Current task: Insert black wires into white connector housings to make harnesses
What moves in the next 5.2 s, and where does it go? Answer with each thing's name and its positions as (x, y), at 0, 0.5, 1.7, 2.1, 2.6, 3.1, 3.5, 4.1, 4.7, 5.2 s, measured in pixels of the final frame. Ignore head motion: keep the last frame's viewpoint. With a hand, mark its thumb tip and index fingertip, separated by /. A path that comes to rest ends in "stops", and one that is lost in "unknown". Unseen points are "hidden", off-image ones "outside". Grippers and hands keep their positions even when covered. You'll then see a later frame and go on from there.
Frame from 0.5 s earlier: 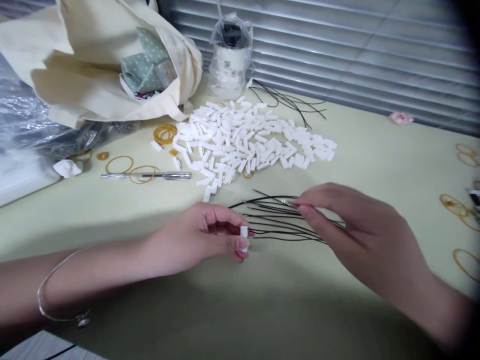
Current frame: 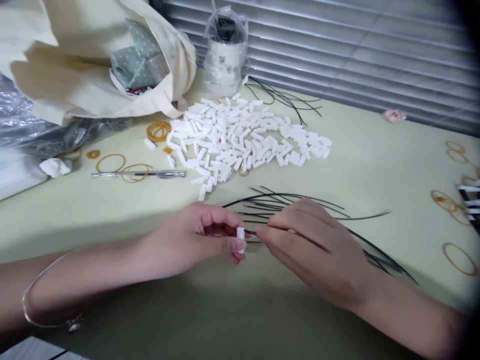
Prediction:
white connector housing: (241, 239) (239, 248) (239, 222) (240, 230) (243, 237) (241, 239) (242, 240) (247, 269) (242, 252) (242, 255)
black wire: (253, 233) (249, 239) (260, 214) (261, 217) (284, 200) (282, 200) (284, 203) hidden hidden hidden
black wire: hidden hidden (265, 240) (260, 230) (256, 233) (253, 236) (253, 237) (280, 272) (264, 266) hidden
left hand: (247, 244)/(250, 245) (246, 254)/(248, 262) (244, 224)/(248, 226) (246, 235)/(251, 236) (248, 241)/(252, 243) (247, 246)/(251, 246) (246, 245)/(250, 249) (238, 267)/(256, 271) (249, 257)/(252, 235) (245, 258)/(255, 249)
right hand: (269, 238)/(265, 238) (268, 249)/(260, 255) (278, 236)/(270, 240) (270, 235)/(261, 241) (266, 238)/(268, 252) (264, 238)/(266, 255) (262, 240)/(267, 254) (283, 279)/(289, 236) (290, 282)/(279, 282) (273, 211)/(271, 217)

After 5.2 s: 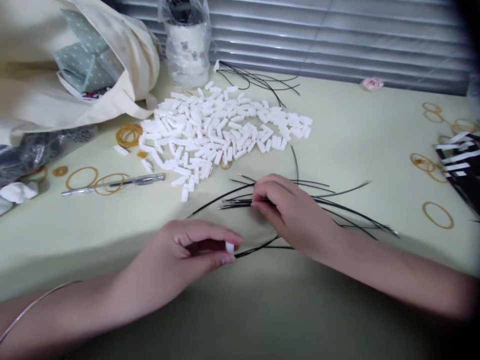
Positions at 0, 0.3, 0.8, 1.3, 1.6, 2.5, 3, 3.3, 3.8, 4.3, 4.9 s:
white connector housing: (230, 250) (227, 233) (225, 228) (226, 229) (227, 231) stops
black wire: (249, 204) (242, 206) (247, 240) (244, 239) (246, 240) (254, 241) hidden hidden hidden hidden hidden
black wire: hidden hidden hidden hidden hidden (246, 208) (253, 233) (249, 234) (250, 233) (243, 237) (252, 232)
left hand: (233, 253)/(243, 242) (232, 246)/(239, 225) (230, 236)/(232, 215) (231, 235)/(234, 220) (232, 237)/(235, 223) (235, 241)/(238, 229) (233, 239)/(236, 225) (234, 239)/(234, 226) (233, 240)/(234, 225) stops
right hand: (258, 201)/(257, 207) (251, 203)/(251, 209) (263, 237)/(256, 243) (257, 235)/(258, 246) (262, 236)/(264, 248) (256, 206)/(255, 207) (263, 230)/(264, 237) (258, 231)/(259, 238) (260, 230)/(261, 239) (253, 233)/(253, 243) (258, 201)/(259, 206)

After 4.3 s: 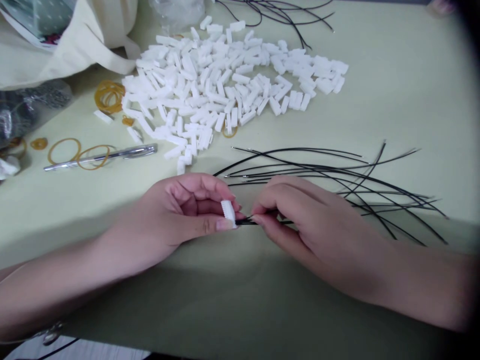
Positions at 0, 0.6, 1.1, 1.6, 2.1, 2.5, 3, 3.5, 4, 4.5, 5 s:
white connector housing: (229, 213) (230, 214) (229, 214) (228, 209) (229, 211) (229, 212) (228, 213) (229, 214) (231, 216) (232, 222) (237, 220)
black wire: (250, 217) (260, 213) (263, 212) hidden hidden hidden hidden hidden hidden hidden hidden
black wire: hidden (259, 178) (263, 178) (260, 214) (253, 218) (250, 217) (248, 219) (247, 220) (246, 224) (247, 229) (250, 229)
left hand: (237, 222)/(237, 205) (238, 225)/(239, 207) (239, 220)/(240, 205) (237, 219)/(237, 203) (235, 219)/(236, 202) (235, 219)/(236, 200) (235, 222)/(235, 202) (238, 221)/(237, 205) (238, 227)/(241, 204) (238, 234)/(239, 208) (239, 246)/(245, 205)
right hand: (262, 213)/(261, 224) (269, 175)/(269, 182) (279, 176)/(277, 183) (280, 216)/(274, 228) (267, 216)/(266, 229) (259, 210)/(264, 224) (256, 211)/(262, 225) (257, 210)/(262, 225) (252, 219)/(260, 234) (255, 218)/(260, 234) (259, 223)/(266, 236)

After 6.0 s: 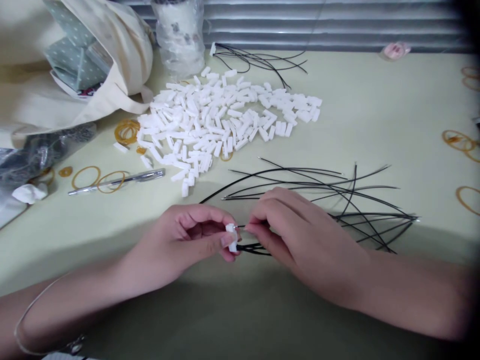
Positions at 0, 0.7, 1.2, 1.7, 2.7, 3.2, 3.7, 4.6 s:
black wire: (243, 226) (261, 228) (259, 226) (260, 225) (259, 224) hidden hidden hidden
black wire: hidden (248, 196) (249, 195) (254, 192) (258, 200) (258, 221) (262, 222) (247, 230)
right hand: (252, 224)/(258, 233) (257, 193)/(260, 198) (262, 195)/(261, 200) (265, 192)/(265, 198) (270, 194)/(266, 200) (275, 218)/(272, 226) (277, 219)/(276, 229) (257, 229)/(256, 238)

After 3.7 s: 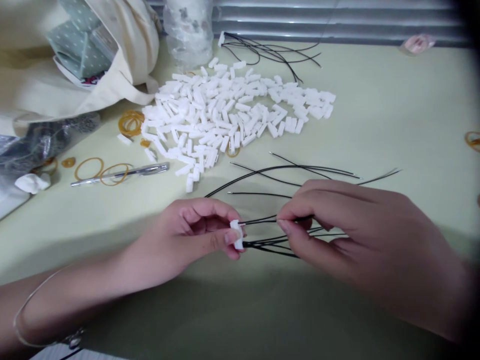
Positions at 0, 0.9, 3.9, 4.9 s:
white connector housing: (237, 235) (238, 239) (272, 244) (262, 242)
black wire: (270, 221) (254, 229) hidden hidden
left hand: (241, 235)/(242, 230) (241, 240)/(244, 233) (265, 267)/(253, 268) (272, 249)/(265, 232)
right hand: (288, 219)/(286, 230) (266, 229)/(264, 237) outside (293, 228)/(294, 241)

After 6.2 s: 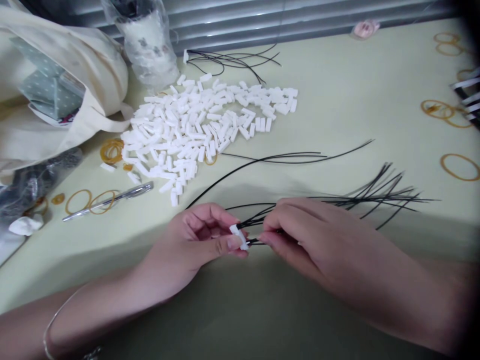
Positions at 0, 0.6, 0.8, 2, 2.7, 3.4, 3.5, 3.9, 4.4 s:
white connector housing: (239, 237) (258, 294) (257, 285) (237, 238) (240, 242) (240, 254) (242, 255) (237, 243) (237, 238)
black wire: hidden (237, 208) (233, 212) (260, 246) (261, 247) hidden hidden hidden hidden
black wire: (300, 162) (300, 162) (300, 162) (300, 162) (300, 162) (298, 162) (294, 153) (273, 237) hidden
left hand: (244, 240)/(238, 228) (260, 294)/(266, 300) (260, 287)/(260, 284) (242, 240)/(240, 229) (247, 245)/(239, 237) (250, 257)/(242, 242) (251, 264)/(246, 245) (243, 242)/(245, 229) (243, 238)/(243, 224)
right hand: (266, 233)/(275, 248) (246, 212)/(242, 197) (243, 204)/(246, 208) (278, 249)/(271, 258) (273, 241)/(273, 254) (233, 158)/(235, 160) (240, 157)/(238, 163) (284, 240)/(274, 242) unknown

